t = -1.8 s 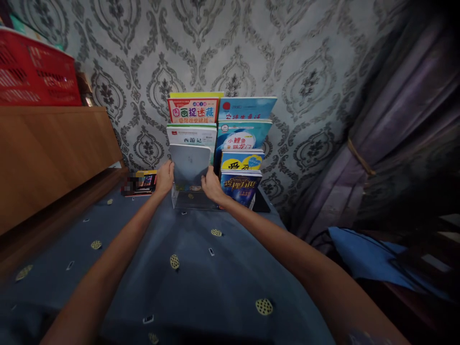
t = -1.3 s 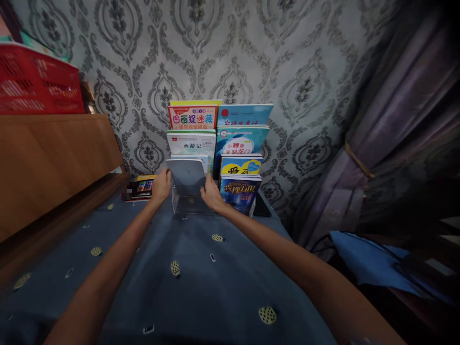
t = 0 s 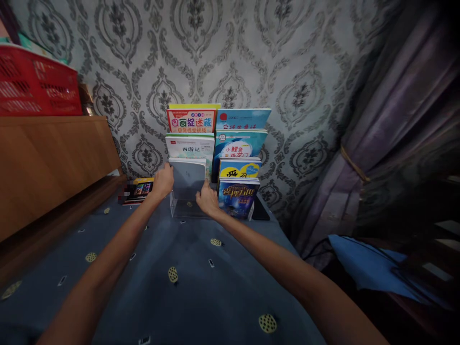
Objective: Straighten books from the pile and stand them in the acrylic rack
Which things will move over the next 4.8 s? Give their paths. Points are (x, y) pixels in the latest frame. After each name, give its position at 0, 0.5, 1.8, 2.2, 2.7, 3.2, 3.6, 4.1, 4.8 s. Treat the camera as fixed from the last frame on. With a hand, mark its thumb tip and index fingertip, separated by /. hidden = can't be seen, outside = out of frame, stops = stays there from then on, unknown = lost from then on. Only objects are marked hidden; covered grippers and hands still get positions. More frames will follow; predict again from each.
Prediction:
red and black folk culture book: (137, 192) (137, 192) (137, 192) (139, 192) (141, 189) (144, 192) (141, 200) (138, 220) (159, 253)
left hand: (171, 168)/(170, 169) (171, 170)/(170, 172) (166, 197)/(169, 189) (150, 198)/(149, 191) (151, 194)/(152, 191) (150, 198)/(150, 195) (147, 211)/(150, 204) (140, 234)/(148, 225) (146, 284)/(163, 265)
right hand: (200, 192)/(205, 179) (200, 193)/(205, 181) (194, 233)/(186, 224) (192, 238)/(184, 236) (192, 240)/(185, 237) stops

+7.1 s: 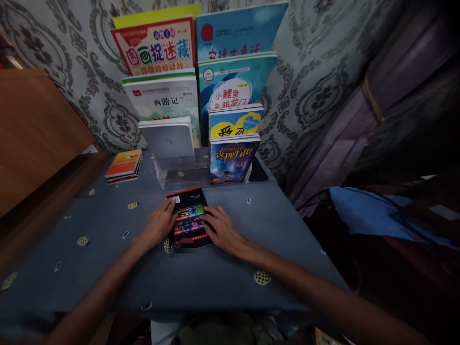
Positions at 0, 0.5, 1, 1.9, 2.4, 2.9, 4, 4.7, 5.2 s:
left hand: (175, 212)/(177, 202) (180, 206)/(180, 198) (188, 202)/(190, 194) (201, 200)/(206, 192) (201, 201)/(207, 193) (201, 205)/(208, 200) (205, 257)/(217, 247) (205, 259)/(214, 249) (186, 263)/(194, 250)
right hand: (205, 224)/(197, 218) (204, 225)/(197, 218) (204, 226)/(196, 220) (209, 200)/(200, 186) (208, 196)/(200, 186) (208, 195)/(199, 187) (201, 200)/(198, 189) (210, 239)/(202, 221) (210, 240)/(202, 221)

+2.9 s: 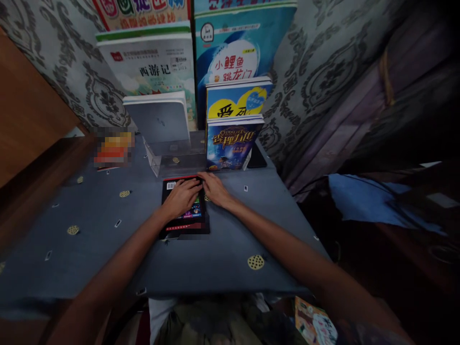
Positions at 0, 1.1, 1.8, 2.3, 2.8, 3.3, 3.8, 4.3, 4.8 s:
left hand: (197, 193)/(204, 188) (201, 245)/(213, 235) (200, 247)/(209, 237) (181, 251)/(189, 239) (165, 253)/(173, 239) (164, 252)/(171, 245) (166, 254)/(173, 238) stops
right hand: (204, 183)/(195, 174) (197, 188)/(193, 177) (206, 227)/(198, 209) (206, 228)/(197, 209) (199, 234)/(182, 225) (159, 245)/(150, 223) (167, 201)/(165, 185) (178, 193)/(180, 180) (183, 222)/(180, 201)

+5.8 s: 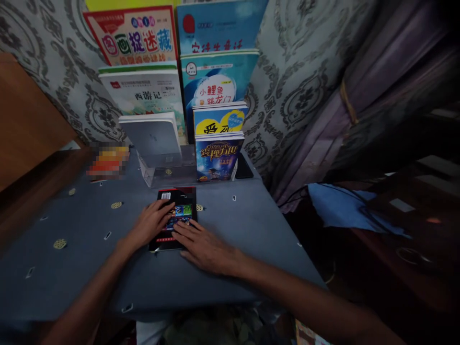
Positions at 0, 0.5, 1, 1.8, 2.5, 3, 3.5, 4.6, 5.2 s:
red and black folk culture book: (175, 218) (174, 218) (178, 253) (174, 244) (182, 204) (187, 208) (188, 215) stops
left hand: (169, 213)/(175, 204) (171, 201)/(175, 192) (173, 226)/(179, 213) (140, 222)/(170, 232) (143, 186)/(163, 175) (158, 180)/(175, 180) (163, 191)/(171, 193) (171, 209)/(175, 198) (173, 208)/(176, 198)
right hand: (179, 254)/(171, 235) (181, 253)/(177, 226) (198, 318)/(182, 270) (196, 256)/(188, 246) (197, 194)/(189, 192) (199, 187)/(193, 190) (197, 195)/(196, 198) (191, 207)/(188, 195) (201, 193)/(193, 187)

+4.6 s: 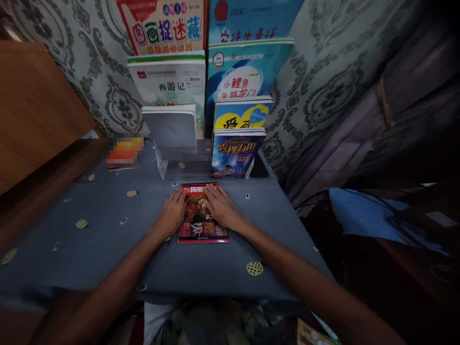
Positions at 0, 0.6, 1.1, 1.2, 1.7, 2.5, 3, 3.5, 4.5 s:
left hand: (184, 202)/(187, 192) (185, 201)/(188, 191) (197, 199)/(201, 191) (200, 202)/(206, 193) (212, 224)/(222, 217) (214, 236)/(223, 225) (198, 207)/(203, 197) (201, 200)/(205, 190) (205, 199)/(211, 190)
right hand: (203, 201)/(200, 189) (214, 188)/(206, 182) (214, 188)/(206, 183) (213, 189)/(206, 183) (213, 189)/(205, 184) (209, 195)/(205, 187) (210, 194)/(206, 187) (210, 194)/(206, 187) (205, 201)/(208, 187)

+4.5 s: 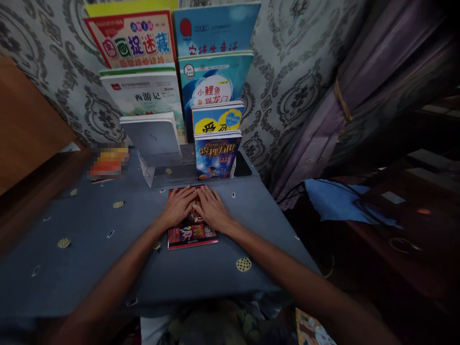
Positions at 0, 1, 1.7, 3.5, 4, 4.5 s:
red and black folk culture book: (192, 218) (191, 218) (194, 219) (176, 196) stops
left hand: (193, 202)/(199, 193) (168, 186)/(166, 182) (178, 189)/(177, 191) unknown
right hand: (193, 205)/(196, 190) (194, 212)/(195, 197) (197, 207)/(200, 187) (197, 207)/(195, 209) stops

